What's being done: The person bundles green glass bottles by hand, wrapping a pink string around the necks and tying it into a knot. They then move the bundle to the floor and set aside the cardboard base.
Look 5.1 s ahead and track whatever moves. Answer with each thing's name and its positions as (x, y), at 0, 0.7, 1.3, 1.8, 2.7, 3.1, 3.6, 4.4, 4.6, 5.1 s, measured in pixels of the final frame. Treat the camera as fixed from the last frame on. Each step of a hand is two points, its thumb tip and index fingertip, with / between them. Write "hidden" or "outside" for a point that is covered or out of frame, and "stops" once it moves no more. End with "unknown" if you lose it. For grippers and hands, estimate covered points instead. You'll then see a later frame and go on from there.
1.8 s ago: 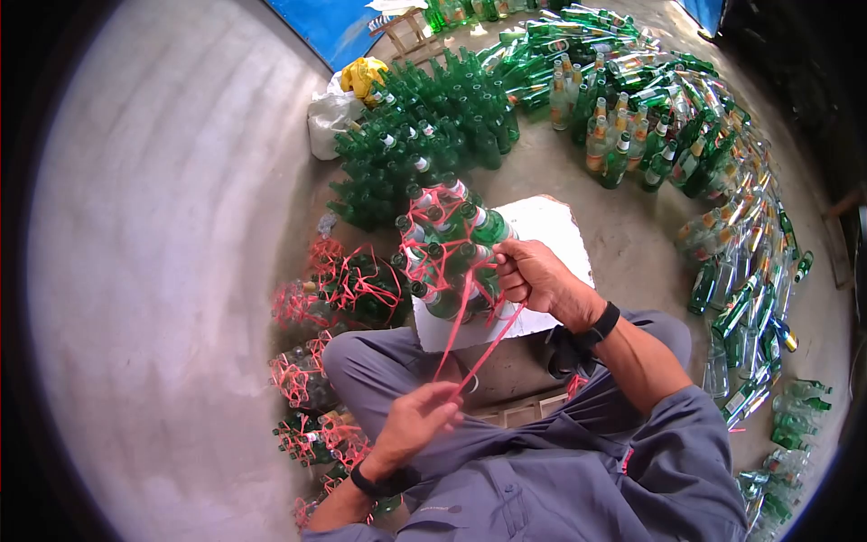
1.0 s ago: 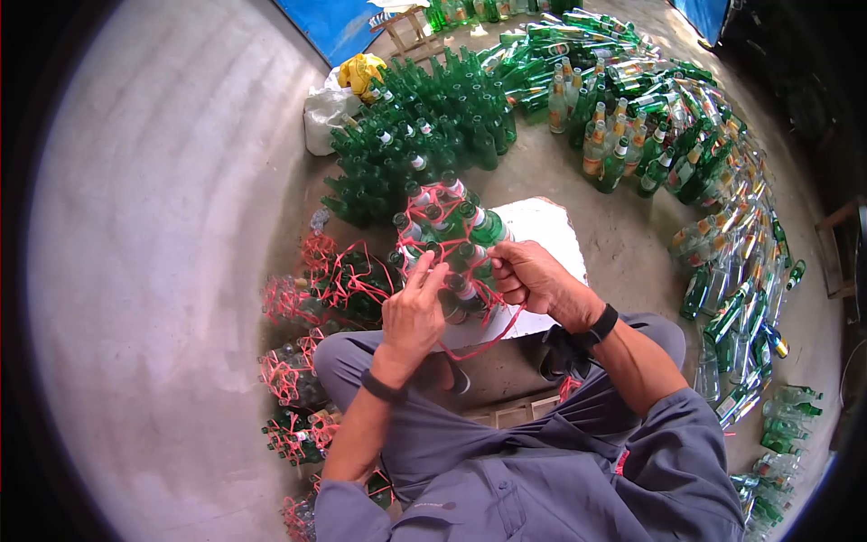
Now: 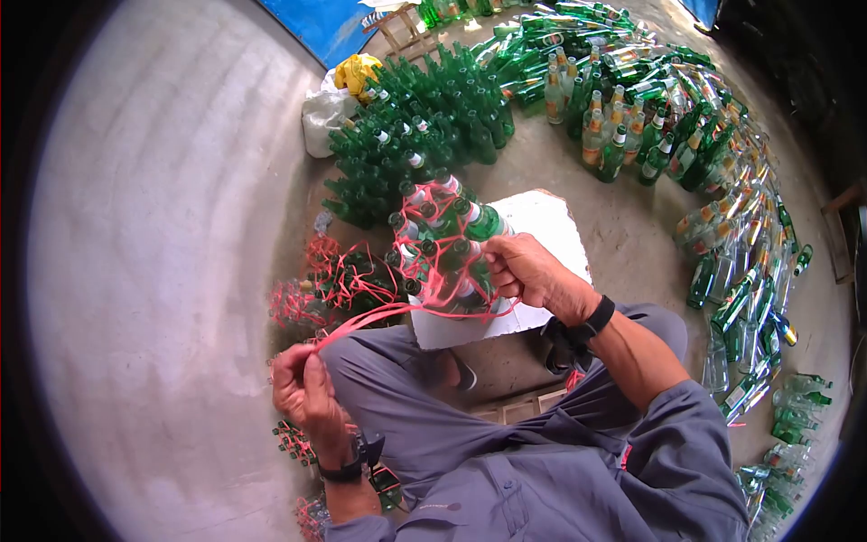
pink string: (431, 305) (473, 283) (470, 268) (480, 268) (461, 265) (460, 265) (463, 265) (465, 264) (464, 264) (460, 257)
left hand: (314, 356)/(316, 355) (452, 304)/(449, 284) (461, 270)/(461, 263) (456, 269)/(459, 266) (449, 272)/(453, 268) (446, 269)/(449, 269) (447, 266)/(446, 265) (455, 266)/(451, 267) stops
right hand: (484, 249)/(499, 259) (480, 263)/(492, 279) (484, 270)/(485, 289) (509, 269)/(511, 268) (470, 263)/(466, 265) (469, 269)/(468, 265) (471, 270)/(479, 266) (470, 267)/(463, 261) (469, 265)/(463, 260) (466, 261)/(466, 269)

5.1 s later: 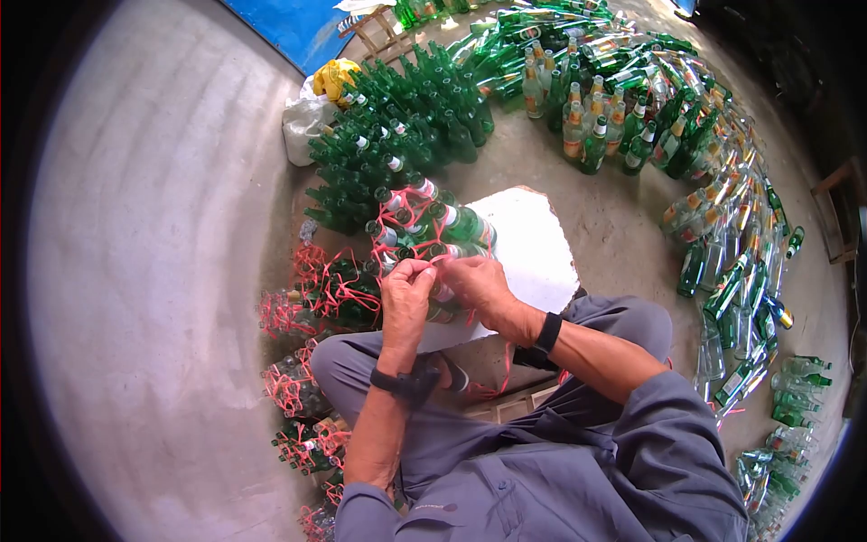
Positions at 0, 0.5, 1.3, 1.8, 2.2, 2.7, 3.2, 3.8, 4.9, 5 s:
pink string: (438, 262) (438, 264) (442, 266) (451, 277) (454, 280) (458, 295) (459, 296) (463, 294) (461, 265) (450, 294)
left hand: (432, 271)/(435, 273) (429, 271)/(435, 269) (432, 280)/(436, 276) (432, 272)/(438, 271) (443, 264)/(447, 262) (449, 269)/(448, 260) (443, 268)/(444, 260) (443, 267)/(445, 259) (406, 296)/(404, 283) (370, 290)/(357, 274)
right hand: (444, 266)/(445, 273) (442, 273)/(431, 269) (443, 273)/(438, 273) (456, 279)/(452, 282) (448, 289)/(457, 301) (455, 323)/(477, 332) (461, 317)/(483, 329) (458, 317)/(483, 326) (523, 193)/(522, 222) (516, 181)/(512, 210)

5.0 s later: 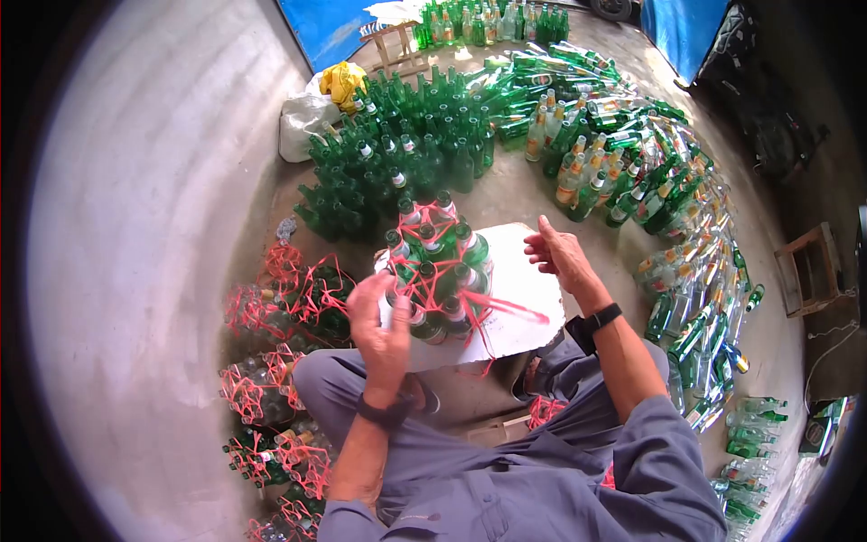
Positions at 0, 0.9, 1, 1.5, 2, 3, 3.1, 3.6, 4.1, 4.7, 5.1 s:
left hand: (401, 298)/(391, 279) (402, 290)/(395, 269) (398, 288)/(392, 270) (377, 287)/(397, 280) (378, 291)/(398, 283) (390, 309)/(408, 300) (385, 310)/(402, 298) (388, 312)/(405, 301) (352, 319)/(355, 307) (341, 429)/(310, 408) (355, 390)/(308, 371)
right hand: (542, 217)/(528, 243) (496, 236)/(480, 249) (505, 227)/(488, 242) (501, 221)/(487, 230) (483, 231)/(471, 228) (504, 271)/(483, 269) (504, 273)/(483, 268) (493, 288)/(481, 280) (503, 288)/(504, 284) (518, 258)/(501, 259) (497, 258)/(488, 260)

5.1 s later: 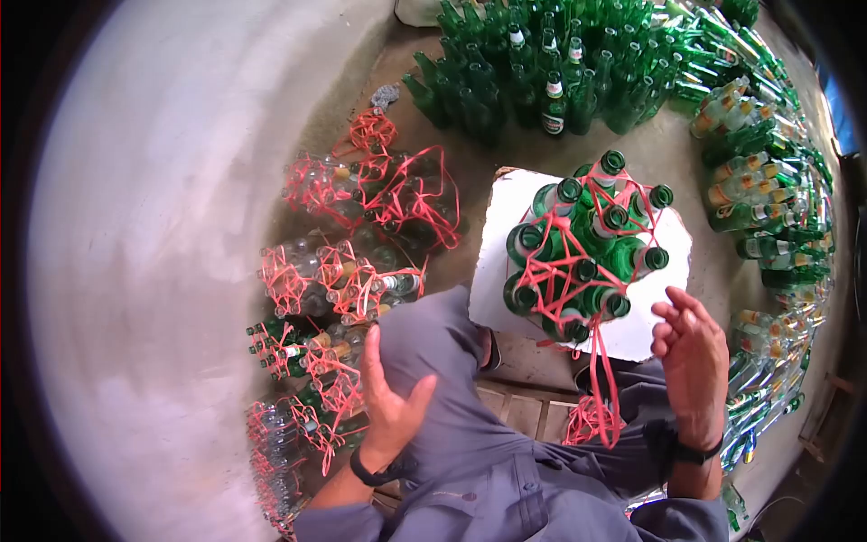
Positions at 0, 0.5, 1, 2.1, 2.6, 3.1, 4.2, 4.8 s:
bundle of green glass bottles: (583, 249) (583, 249) (583, 249) (583, 249) (583, 249) (584, 240) (571, 227) (576, 235)
left hand: (432, 379)/(374, 330) (447, 425)/(381, 380) (394, 454)/(392, 408) (429, 420)/(433, 417) (447, 359)/(447, 335) (609, 323)/(620, 253) (612, 323)/(603, 249) (589, 316)/(623, 247)
right hand: (690, 309)/(669, 289) (663, 293)/(642, 288) (652, 276)/(643, 284) (673, 308)/(663, 305) (664, 312)/(654, 305) (658, 329)/(646, 320) (644, 331)/(631, 326) (643, 338)/(628, 335)

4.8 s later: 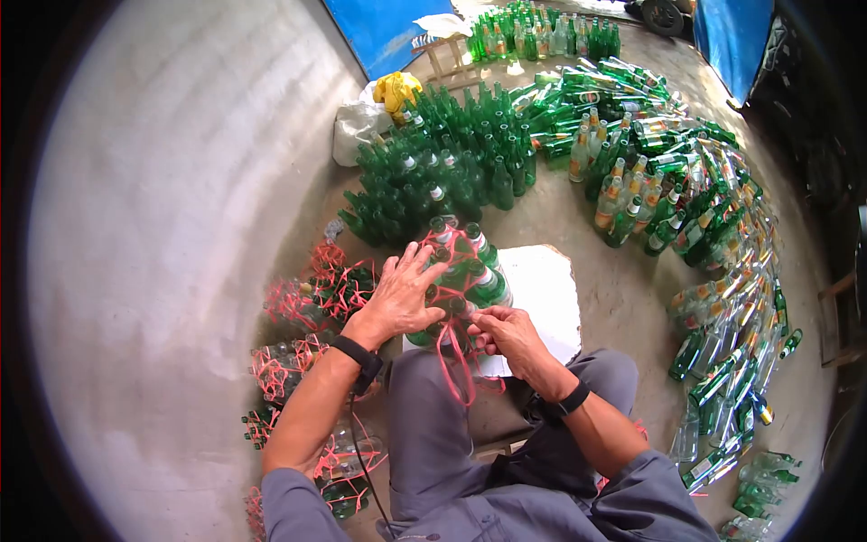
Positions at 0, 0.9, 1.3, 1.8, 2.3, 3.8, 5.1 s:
bundle of green glass bottles: (457, 286) (456, 287) (455, 291) (443, 295) (439, 298) (369, 406) (384, 459)
left hand: (438, 315)/(443, 266) (447, 288)/(466, 247) (454, 287)/(460, 255) (438, 289)/(439, 254) (432, 296)/(432, 253) (353, 427)/(352, 392) (375, 481)/(376, 455)
right hand: (473, 314)/(470, 320) (473, 313)/(470, 319) (474, 313)/(469, 318) (472, 315)/(467, 321) (466, 315)/(463, 322) (455, 324)/(454, 332) (450, 328)/(454, 335)

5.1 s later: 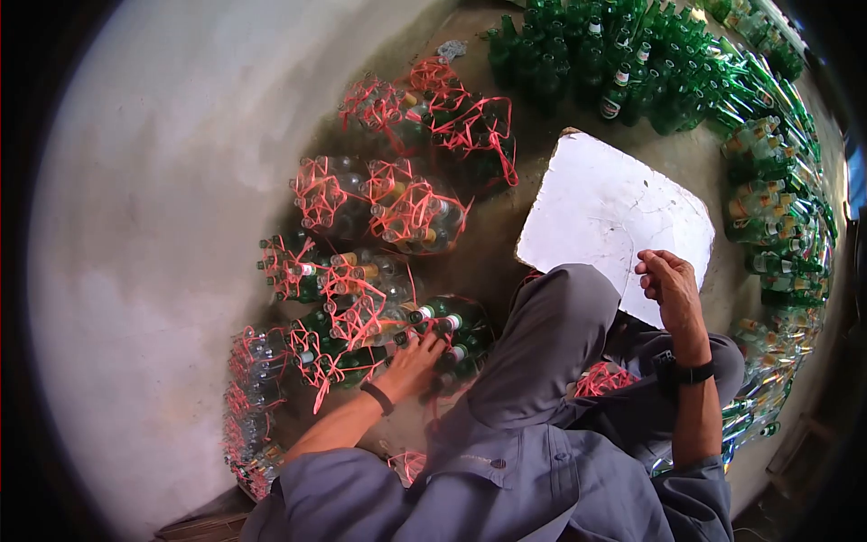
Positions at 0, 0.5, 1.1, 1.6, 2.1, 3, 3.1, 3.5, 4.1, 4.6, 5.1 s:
bundle of green glass bottles: (440, 346) (427, 364) (393, 401) (391, 405) (394, 405) (385, 405) stops
left hand: (427, 374)/(442, 344) (421, 400)/(441, 369) (387, 429)/(388, 405) (386, 432)/(383, 408) (382, 423)/(361, 409) (331, 363)/(301, 349) (333, 363)/(301, 346) (337, 364)/(319, 360) (337, 365)/(314, 359) (332, 360)/(319, 333) (329, 361)/(317, 344)
right hand: (649, 253)/(640, 258) (645, 260)/(638, 266) (634, 260)/(630, 270) (610, 262)/(608, 272) (582, 274)/(586, 276) (581, 274)/(587, 279) (578, 277)/(584, 281) (581, 285)/(587, 290) (584, 289)/(590, 292) (560, 295)/(565, 296) (563, 302)/(569, 304)

